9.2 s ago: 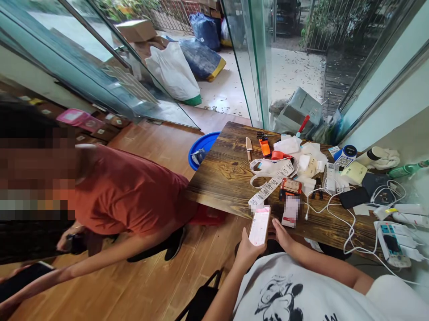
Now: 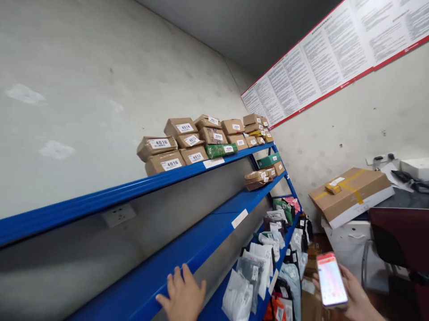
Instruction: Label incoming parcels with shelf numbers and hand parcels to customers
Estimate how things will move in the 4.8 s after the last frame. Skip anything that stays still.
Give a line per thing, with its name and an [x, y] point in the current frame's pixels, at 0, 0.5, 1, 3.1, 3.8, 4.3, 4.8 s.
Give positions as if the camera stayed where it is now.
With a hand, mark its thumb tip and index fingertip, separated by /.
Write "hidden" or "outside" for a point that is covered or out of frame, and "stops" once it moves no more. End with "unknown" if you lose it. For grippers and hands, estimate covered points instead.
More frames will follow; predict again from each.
smartphone: [330, 279] [235, 200] [236, 205] [236, 205] hidden hidden hidden
right hand: [329, 264]/[319, 266] [236, 193]/[226, 201] [225, 167]/[225, 167] [217, 173]/[218, 161] unknown

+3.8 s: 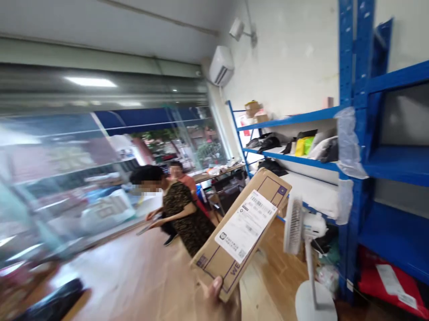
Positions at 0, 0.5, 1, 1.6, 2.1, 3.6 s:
smartphone: hidden hidden [156, 239] [123, 241] [121, 237] [118, 242]
flat cardboard box with purple print and white label: [243, 230] [188, 261] [134, 280] [94, 277] [90, 268] [82, 271]
left hand: [217, 274]/[205, 257] [151, 315]/[151, 303] [94, 310]/[111, 304] [72, 293]/[85, 291] [76, 279]/[84, 282] [79, 276]/[78, 285]

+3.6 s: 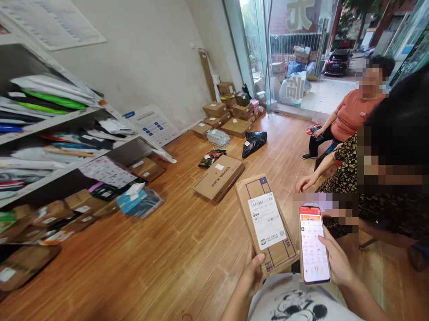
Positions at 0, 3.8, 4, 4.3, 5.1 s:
smartphone: [313, 243] [329, 251] [325, 252] [321, 245] [312, 249]
flat cardboard box with purple print and white label: [266, 223] hidden [258, 225] stops
right hand: [316, 235]/[311, 218] [331, 230]/[314, 236] [328, 235]/[315, 233] [326, 234]/[312, 226] [315, 235]/[308, 233]

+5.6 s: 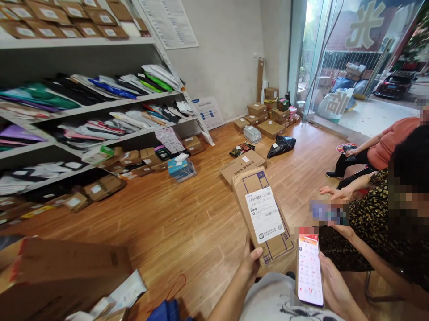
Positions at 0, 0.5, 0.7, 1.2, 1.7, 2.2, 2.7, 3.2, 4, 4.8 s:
left hand: [260, 247]/[257, 225] [260, 248]/[258, 223] [259, 248]/[258, 223] [260, 247]/[258, 224] [259, 245]/[258, 223] [260, 242]/[258, 221] [261, 242]/[260, 220] [262, 241]/[260, 220] [263, 241]/[261, 220] [264, 236]/[262, 217]
right hand: [317, 255]/[309, 253] [317, 257]/[308, 253] [318, 259]/[309, 254] [317, 257]/[308, 255] [319, 263]/[310, 257] [317, 265]/[310, 259] [318, 263]/[310, 260] [319, 260]/[308, 258] [317, 259]/[309, 254] [316, 263]/[309, 259]

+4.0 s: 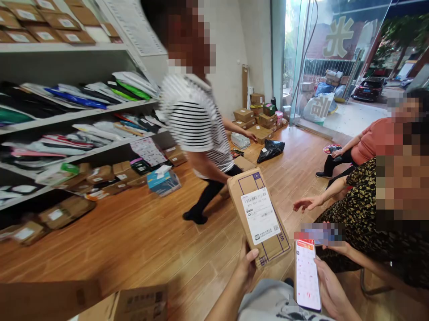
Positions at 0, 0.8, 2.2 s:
smartphone: [307, 273] [305, 274] [316, 278]
left hand: [256, 248]/[254, 227] [257, 243]/[254, 223] [266, 249]/[262, 229]
right hand: [311, 259]/[303, 255] [311, 263]/[303, 260] [319, 270]/[314, 256]

